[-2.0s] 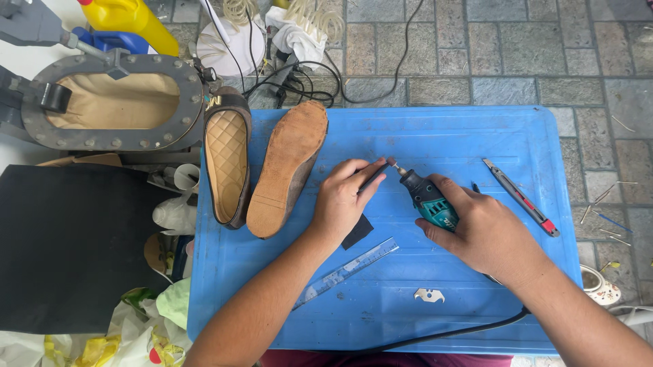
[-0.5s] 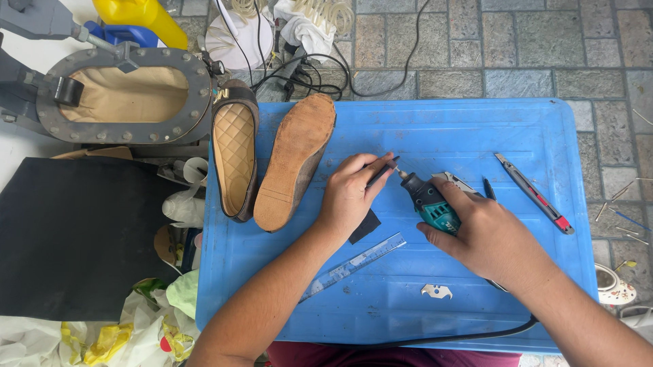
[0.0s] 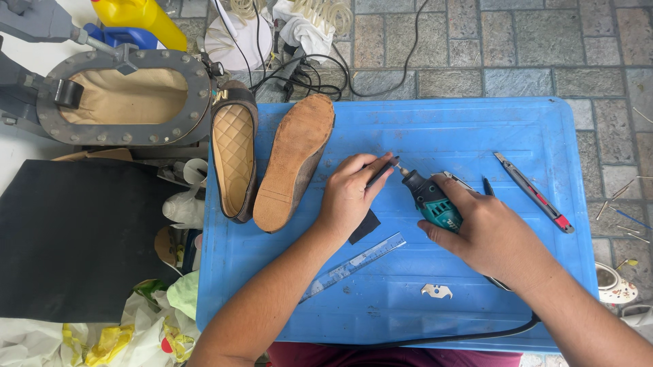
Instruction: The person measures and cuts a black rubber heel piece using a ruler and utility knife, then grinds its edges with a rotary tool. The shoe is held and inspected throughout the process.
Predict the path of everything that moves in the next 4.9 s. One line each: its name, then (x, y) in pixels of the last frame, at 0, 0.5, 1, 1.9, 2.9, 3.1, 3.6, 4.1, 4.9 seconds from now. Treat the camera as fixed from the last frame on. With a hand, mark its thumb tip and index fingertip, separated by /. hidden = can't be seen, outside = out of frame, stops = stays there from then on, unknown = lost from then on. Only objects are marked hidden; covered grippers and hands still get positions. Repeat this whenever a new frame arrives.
teal rotary tool: (442, 212) (447, 209) (434, 218) (425, 226) (464, 225) (464, 229) (469, 233) (484, 228) (485, 230)
black rubber heel piece: (380, 173) (380, 173) (380, 173) (379, 171) (393, 191) (395, 195) (397, 204) (398, 211) (394, 192)
left hand: (390, 173)/(392, 155) (390, 174)/(391, 156) (390, 174)/(392, 153) (390, 173)/(393, 151) (391, 214)/(385, 144) (398, 222)/(388, 147) (408, 226)/(400, 171) (421, 238)/(405, 178) (392, 220)/(406, 168)
right hand: (423, 228)/(436, 174) (424, 225)/(441, 173) (416, 234)/(432, 180) (403, 241)/(416, 188) (475, 223)/(442, 191) (476, 229)/(442, 194) (483, 237)/(445, 200) (497, 229)/(460, 194) (457, 257)/(446, 207)

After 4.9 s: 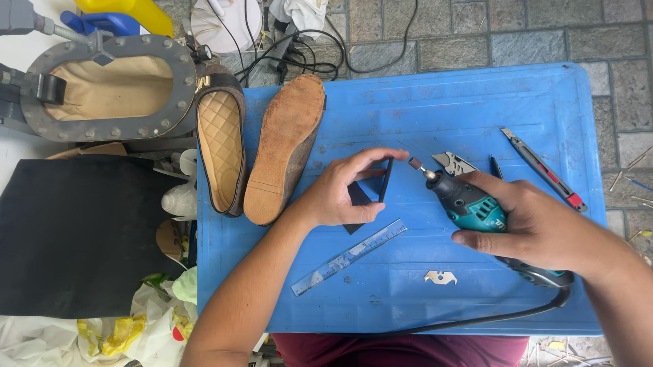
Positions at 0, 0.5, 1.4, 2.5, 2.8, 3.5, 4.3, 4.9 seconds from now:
teal rotary tool: (484, 216) (480, 219) (469, 230) (480, 215) (478, 215) (475, 223) (477, 219) (487, 218)
black rubber heel piece: (386, 179) (389, 190) (388, 190) (388, 190) (388, 189) (387, 191) (387, 191) (382, 165)
left hand: (384, 209)/(398, 154) (374, 216)/(406, 169) (374, 215)/(408, 170) (375, 215)/(404, 165) (374, 216)/(403, 167) (374, 217)/(408, 170) (373, 216)/(407, 170) (383, 191)/(391, 139)
right hand: (455, 245)/(442, 192) (448, 245)/(448, 192) (440, 257)/(438, 207) (446, 243)/(449, 191) (441, 241)/(443, 193) (438, 247)/(441, 200) (443, 244)/(444, 193) (463, 225)/(449, 189)

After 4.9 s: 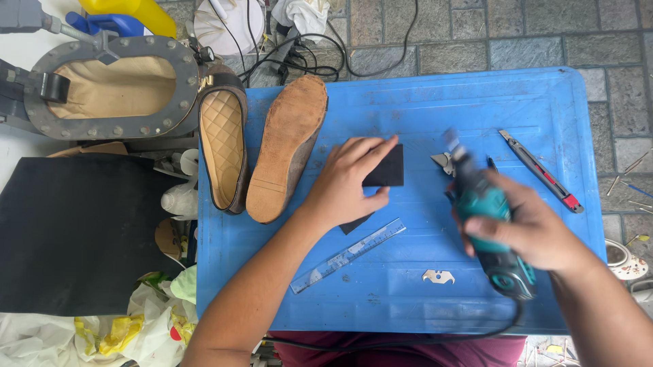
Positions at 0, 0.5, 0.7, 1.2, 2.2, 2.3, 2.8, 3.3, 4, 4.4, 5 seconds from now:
teal rotary tool: (488, 219) (497, 197) (503, 200) (428, 191) (358, 141) (358, 142) (355, 134) (362, 141) (351, 148) stops
black rubber heel piece: (384, 166) (376, 166) (376, 166) (376, 166) (460, 193) (456, 195) (451, 197) (461, 193) (422, 201) (440, 192) (467, 192)
brown flat shoe with tan sole: (287, 148) (287, 148) (287, 148) (287, 148) (287, 148) (287, 148) (287, 148) (287, 148) (287, 148) (295, 137) (352, 155)
left hand: (384, 191)/(394, 140) (453, 279)/(446, 229) (452, 274)/(447, 229) (423, 255)/(406, 199) (361, 187)/(332, 155) (361, 187)/(331, 152) (357, 176)/(331, 131) (364, 183)/(341, 138) (347, 172)/(322, 133) (310, 147)/(252, 100) (358, 154)/(346, 137)
right hand: (464, 225)/(450, 191) (522, 180)/(496, 156) (532, 183)/(499, 161) (466, 192)/(431, 160) (457, 206)/(454, 197) (454, 204)/(453, 190) (449, 204)/(474, 163) (431, 225)/(461, 165) (398, 228)/(411, 177) (425, 222)/(430, 167) (447, 220)/(481, 161)

